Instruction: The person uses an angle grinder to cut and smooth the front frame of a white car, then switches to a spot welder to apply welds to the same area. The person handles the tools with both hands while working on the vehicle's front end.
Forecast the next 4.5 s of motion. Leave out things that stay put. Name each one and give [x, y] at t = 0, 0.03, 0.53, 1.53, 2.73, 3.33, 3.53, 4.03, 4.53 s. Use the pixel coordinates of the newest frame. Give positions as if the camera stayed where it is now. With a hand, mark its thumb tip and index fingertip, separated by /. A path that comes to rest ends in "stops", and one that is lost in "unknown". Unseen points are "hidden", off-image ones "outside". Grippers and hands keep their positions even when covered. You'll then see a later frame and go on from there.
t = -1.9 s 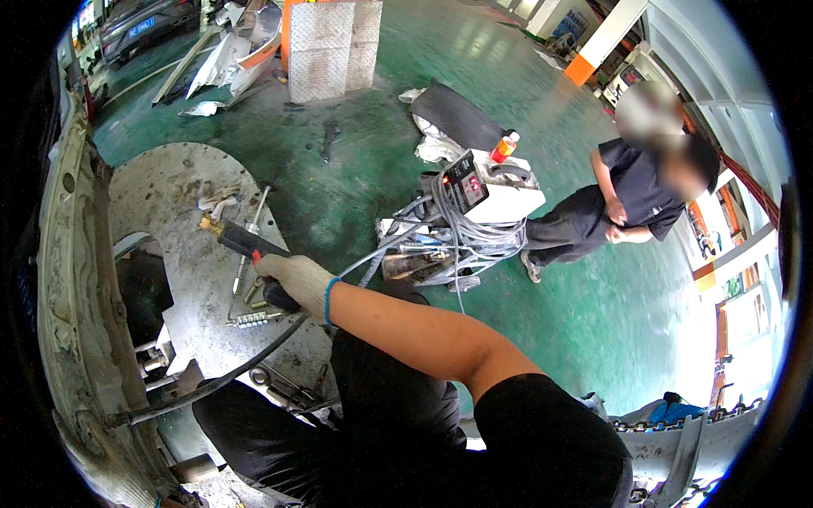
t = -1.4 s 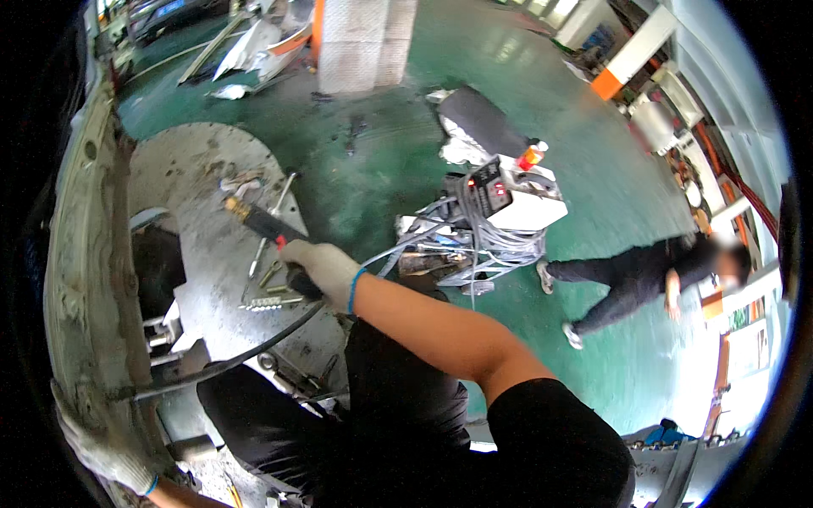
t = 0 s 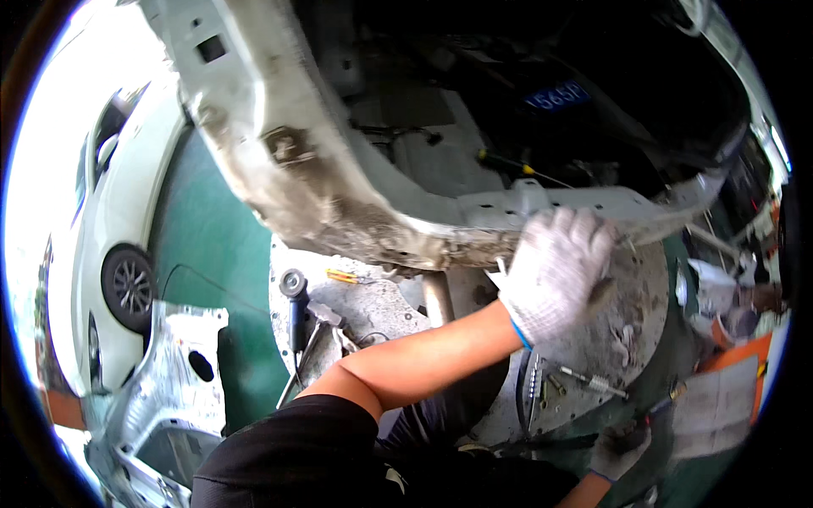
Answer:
black spot welder gun with red trigger: [648, 418] [653, 423] [707, 328] [655, 272] stops
left hand: [605, 281]/[603, 218] [609, 284]/[608, 223] [607, 283]/[608, 229] [610, 287]/[610, 242] [611, 295]/[610, 246] [611, 295]/[609, 251] stops
right hand: [650, 429]/[644, 422] [654, 429]/[649, 422] [678, 319]/[677, 302] [607, 269]/[612, 253] [607, 273]/[610, 260] stops

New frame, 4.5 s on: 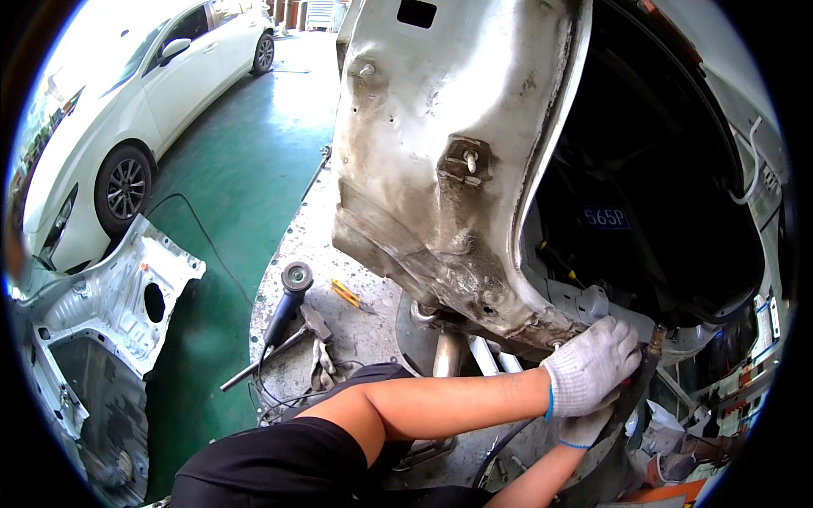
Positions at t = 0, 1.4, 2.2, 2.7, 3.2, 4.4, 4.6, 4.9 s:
black spot welder gun with red trigger: [638, 381] [633, 396] [602, 352] [583, 341] [630, 383] stops
left hand: [612, 394]/[624, 359] [612, 384]/[626, 348] [589, 307]/[589, 292] [594, 311]/[591, 304] [615, 355]/[611, 342] [607, 386]/[603, 359] stops
right hand: [598, 379]/[599, 369] [593, 384]/[592, 375] [580, 369]/[559, 370] [554, 370]/[536, 371] [608, 386]/[604, 361] [619, 392]/[613, 358] [620, 393]/[616, 360] [612, 390]/[606, 364]

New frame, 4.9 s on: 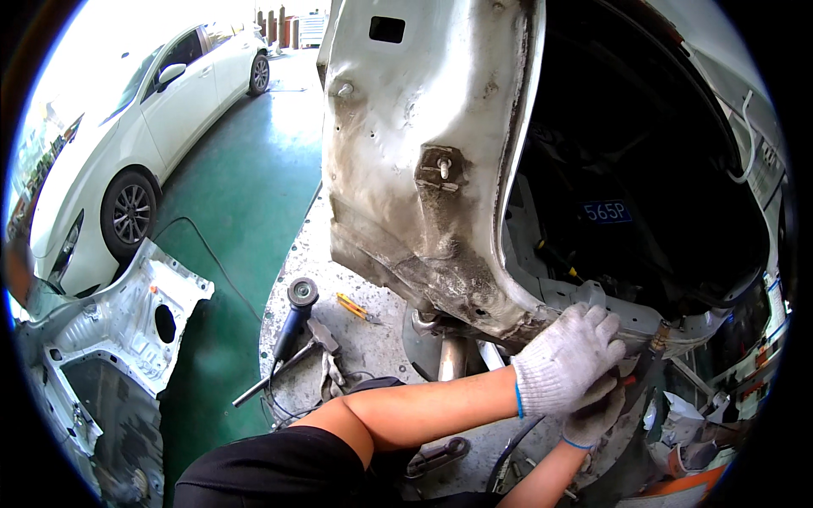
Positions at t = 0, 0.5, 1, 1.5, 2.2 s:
left hand: [608, 381]/[605, 351] [245, 133]/[295, 235] [355, 121]/[370, 206] [318, 143]/[353, 236] [478, 489]/[471, 473]

